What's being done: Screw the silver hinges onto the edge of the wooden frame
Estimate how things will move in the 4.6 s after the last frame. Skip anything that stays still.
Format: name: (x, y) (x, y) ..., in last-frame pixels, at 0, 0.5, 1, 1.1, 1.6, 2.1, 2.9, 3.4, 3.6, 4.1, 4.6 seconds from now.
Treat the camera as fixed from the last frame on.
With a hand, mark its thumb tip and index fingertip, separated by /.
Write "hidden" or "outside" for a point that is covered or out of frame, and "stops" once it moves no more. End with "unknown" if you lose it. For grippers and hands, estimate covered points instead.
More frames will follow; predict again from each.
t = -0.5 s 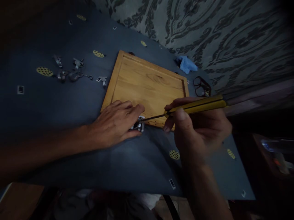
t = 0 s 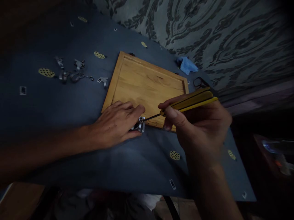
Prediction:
yellow and black screwdriver: (179, 106) (177, 105) (175, 107) (174, 105) (205, 100) (185, 107) (180, 108) (178, 113) (197, 110) (183, 112) (179, 112)
right hand: (161, 107)/(170, 103) (161, 108)/(167, 104) (154, 113)/(164, 103) (161, 110)/(164, 91) (200, 96)/(193, 97) (178, 104)/(180, 102) (167, 109)/(173, 104) (160, 112)/(170, 113) (193, 104)/(189, 108) (180, 106)/(180, 111) (174, 115)/(170, 110)

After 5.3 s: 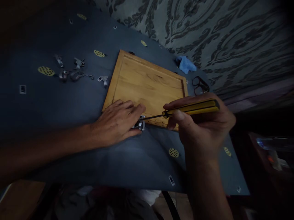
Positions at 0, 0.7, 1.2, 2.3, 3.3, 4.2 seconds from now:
yellow and black screwdriver: (181, 111) (183, 109) (181, 111) (188, 110) (183, 114) (181, 114)
right hand: (168, 109)/(177, 108) (177, 104)/(181, 107) (173, 111)/(176, 106) (186, 104)/(182, 108) (174, 115)/(178, 102) (168, 115)/(173, 105)

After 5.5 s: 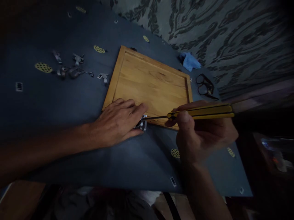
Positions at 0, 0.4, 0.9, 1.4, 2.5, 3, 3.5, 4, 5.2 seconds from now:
yellow and black screwdriver: (187, 114) (187, 113) (222, 120) (190, 115) (217, 117) (192, 116) (189, 116) (187, 114) (192, 115)
right hand: (175, 111)/(178, 110) (192, 112)/(192, 97) (234, 116)/(225, 113) (190, 109)/(194, 113) (219, 113)/(208, 115) (194, 111)/(191, 121) (189, 112)/(188, 120) (187, 109)/(187, 99) (188, 110)/(188, 109)

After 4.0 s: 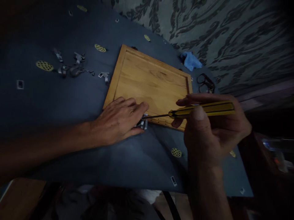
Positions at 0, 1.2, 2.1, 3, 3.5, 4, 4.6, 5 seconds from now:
yellow and black screwdriver: (189, 112) (194, 113) hidden (194, 114) (188, 113) (187, 112) (202, 112) (190, 111)
right hand: (189, 107)/(189, 97) (190, 108)/(189, 107) unknown

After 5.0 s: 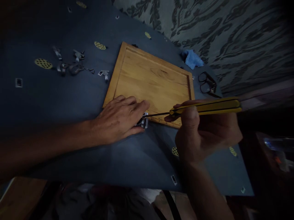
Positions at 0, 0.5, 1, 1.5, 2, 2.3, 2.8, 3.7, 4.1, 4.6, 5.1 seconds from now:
yellow and black screwdriver: (192, 109) (188, 111) (188, 108) (225, 113) (197, 110) (191, 110) (187, 107) (189, 113) (216, 106) (200, 106) (194, 105)
left hand: (142, 126)/(144, 111) (142, 125)/(145, 110) (142, 125)/(145, 111) (141, 125)/(145, 110) (141, 126)/(145, 110) (141, 126)/(145, 110) (141, 127)/(144, 110) (142, 126)/(145, 111) (141, 126)/(145, 111) (143, 128)/(145, 109) (140, 69)/(132, 76)
right hand: (186, 105)/(185, 104) (174, 113)/(182, 103) (169, 108)/(172, 106) (230, 109)/(209, 109) (186, 107)/(183, 105) (176, 109)/(180, 105) (174, 109)/(176, 98) (179, 112)/(176, 109) (217, 102)/(207, 99) (194, 105)/(189, 99) (188, 103)/(181, 100)

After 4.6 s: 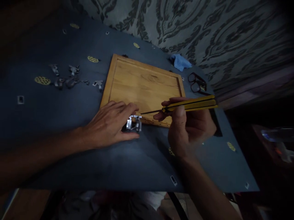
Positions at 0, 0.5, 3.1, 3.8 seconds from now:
yellow and black screwdriver: (180, 107) (177, 106) hidden (146, 102)
silver hinge: (100, 84) hidden hidden (89, 75)
left hand: (137, 131)/(137, 113) (126, 80)/(120, 85) (94, 85)/(101, 82) (87, 74)/(91, 76)
right hand: (174, 106)/(171, 101) (169, 106)/(165, 103) unknown

